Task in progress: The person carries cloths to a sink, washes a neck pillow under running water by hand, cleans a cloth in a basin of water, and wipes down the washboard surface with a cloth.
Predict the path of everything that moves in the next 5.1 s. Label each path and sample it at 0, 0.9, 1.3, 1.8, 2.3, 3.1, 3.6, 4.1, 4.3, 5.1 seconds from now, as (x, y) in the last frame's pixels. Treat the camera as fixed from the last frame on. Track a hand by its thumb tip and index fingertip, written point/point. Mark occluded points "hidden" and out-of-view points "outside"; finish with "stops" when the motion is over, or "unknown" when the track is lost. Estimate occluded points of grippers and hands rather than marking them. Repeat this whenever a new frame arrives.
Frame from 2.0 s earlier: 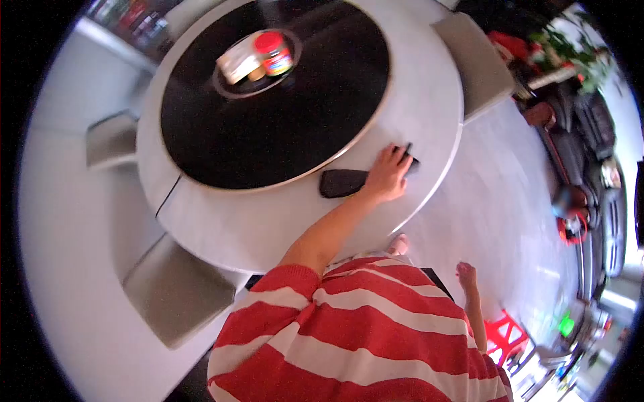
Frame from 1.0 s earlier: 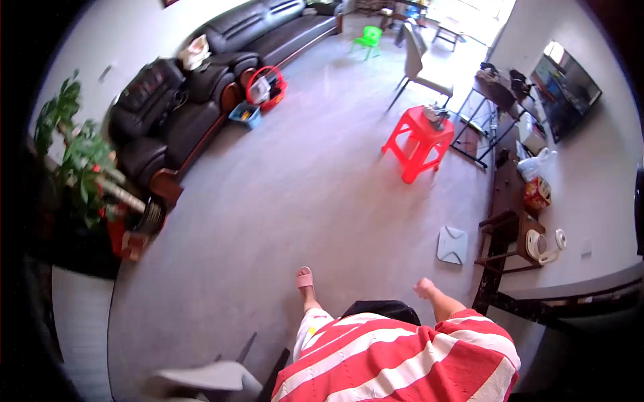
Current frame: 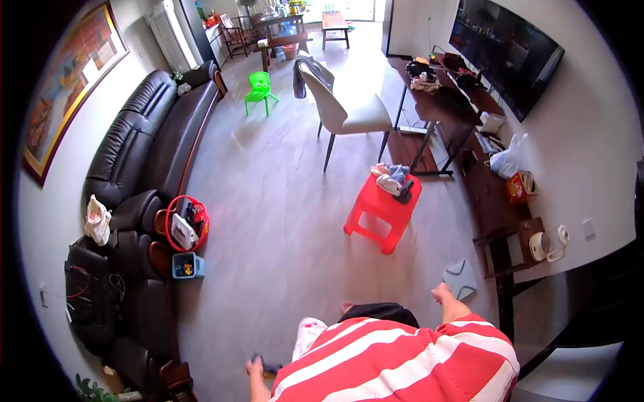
dark gray and yellow cloth: (267, 369) (228, 139) (225, 116) (222, 98) (261, 65) (322, 32) (320, 32) (337, 21) (345, 17) (373, 30)
left hand: (259, 353)/(256, 357) (223, 133)/(221, 136) (226, 142)/(224, 148) (228, 91)/(224, 94) (264, 59)/(262, 62) (325, 29)/(322, 31) (322, 29)/(317, 31) (336, 19)/(333, 21) (343, 15)/(341, 17) (369, 29)/(372, 32)
right hand: (431, 292)/(434, 296) (284, 109)/(288, 110) (263, 60)/(265, 60) (275, 45)/(280, 46) (310, 31)/(315, 32) (342, 61)/(340, 63) (382, 41)/(382, 42) (378, 30)/(378, 31) (380, 25)/(380, 25) (341, 20)/(342, 21)

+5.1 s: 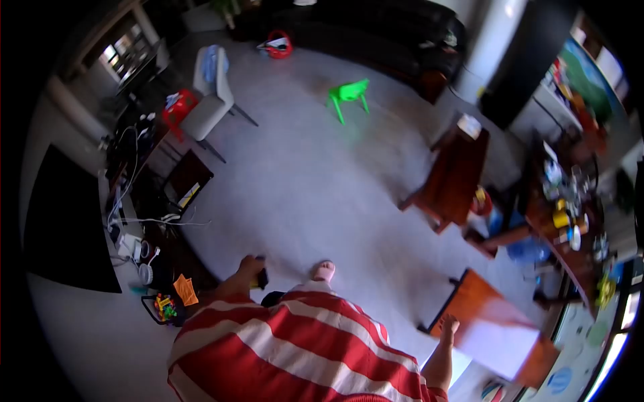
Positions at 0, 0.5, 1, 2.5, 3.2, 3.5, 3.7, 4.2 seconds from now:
dark gray and yellow cloth: (261, 275) (263, 207) (263, 181) (240, 154) (260, 269) (334, 348) (359, 380) outside
orange cloth: (185, 289) (185, 289) (185, 289) (247, 279) (424, 239) (435, 262) (437, 290) (471, 319)
left hand: (264, 262)/(256, 260) (247, 198)/(255, 200) (216, 260)/(217, 264) (253, 286)/(257, 287) (429, 235)/(428, 233) (440, 254)/(438, 254) (442, 279)/(441, 280) (476, 312)/(474, 310)
right hand: (446, 315)/(444, 317) (283, 184)/(290, 187) (258, 183)/(256, 180) (237, 158)/(235, 158) (262, 278)/(252, 285) (337, 351)/(336, 362) (367, 381)/(368, 388) outside

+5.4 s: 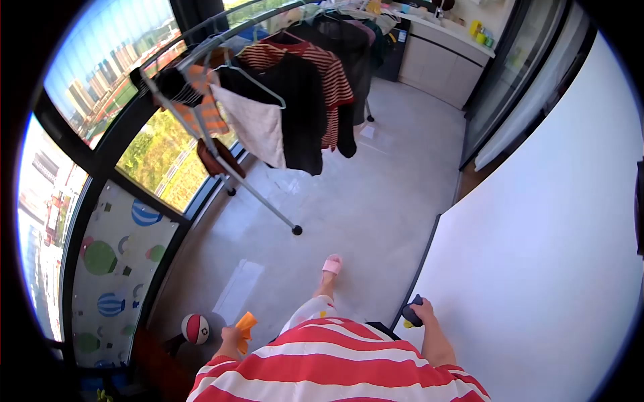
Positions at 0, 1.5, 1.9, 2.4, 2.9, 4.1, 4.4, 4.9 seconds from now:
dark gray and yellow cloth: (412, 314) (469, 124) (465, 68) (456, 22) (442, 30) stops
orange cloth: (245, 330) (389, 96) (422, 61) (433, 18) (432, 29) stops
left hand: (237, 329)/(234, 328) (387, 91)/(385, 93) (420, 58)/(419, 58) (430, 18)/(431, 18) (439, 34)/(439, 33) stops
right hand: (411, 307)/(419, 302) (466, 122)/(468, 126) (471, 104)/(475, 109) (459, 25)/(458, 26) (440, 35)/(440, 35) (440, 39)/(441, 39) (438, 33)/(437, 35) (441, 30)/(441, 31)

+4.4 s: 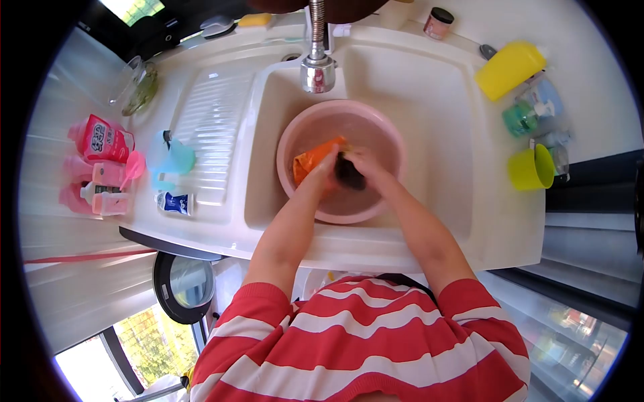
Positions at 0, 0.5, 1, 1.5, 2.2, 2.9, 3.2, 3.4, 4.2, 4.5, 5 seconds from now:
orange cloth: (313, 160) (315, 155) (319, 142) stops
brown U-shaped neck pillow: (322, 6) (322, 6) (322, 6) outside outside outside outside outside outside outside outside
left hand: (338, 146)/(347, 155) (342, 140)/(348, 145) outside outside (261, 8)/(289, 2) outside outside outside outside outside (211, 14)/outside
right hand: (345, 158)/(345, 159) (356, 133)/(357, 138) outside outside outside outside outside outside outside outside (335, 4)/outside

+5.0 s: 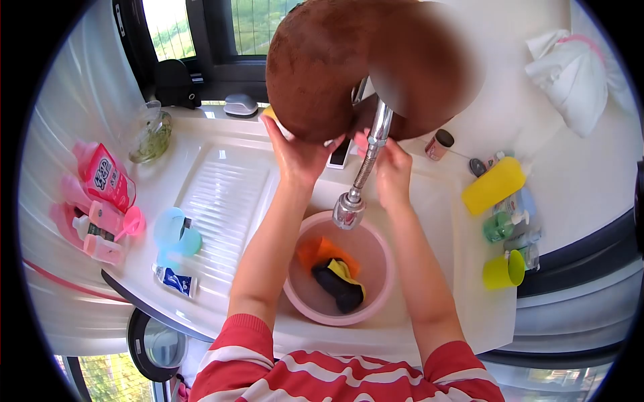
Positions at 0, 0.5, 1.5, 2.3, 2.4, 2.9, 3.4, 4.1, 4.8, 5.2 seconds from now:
brown U-shaped neck pillow: (367, 55) (365, 67) (374, 113) (365, 74) (365, 74) (355, 62) (350, 72) (344, 83) (371, 71) (375, 79)
left hand: (261, 118)/(306, 102) (268, 112)/(286, 99) (287, 110)/(305, 97) (291, 154)/(298, 152) (262, 101)/(277, 95) (299, 78)/(298, 82) (292, 74)/(298, 74) (301, 60)/(293, 43) (351, 130)/(368, 127) (377, 144)/(379, 135)
right hand: (373, 144)/(367, 133) (357, 92)/(340, 87) (357, 89)/(363, 78) (382, 163)/(373, 151) (380, 118)/(371, 101) (316, 82)/(342, 65) (321, 72)/(338, 65) (323, 88)/(348, 57) (438, 126)/(451, 107) (445, 110)/(450, 85)

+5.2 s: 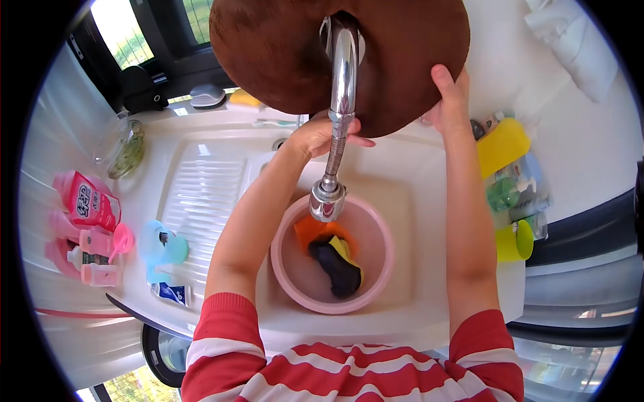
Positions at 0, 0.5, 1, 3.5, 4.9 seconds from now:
brown U-shaped neck pillow: (340, 40) (354, 50) (346, 61) (333, 72) (375, 24)
left hand: (354, 116)/(356, 105) (403, 154)/(412, 114) (408, 127)/(405, 108) (401, 131)/(402, 119) (435, 119)/(435, 95)
right hand: (432, 66)/(435, 38) (437, 45)/(443, 24) (435, 24)/(441, 14) (441, 57)/(426, 41) (437, 5)/outside

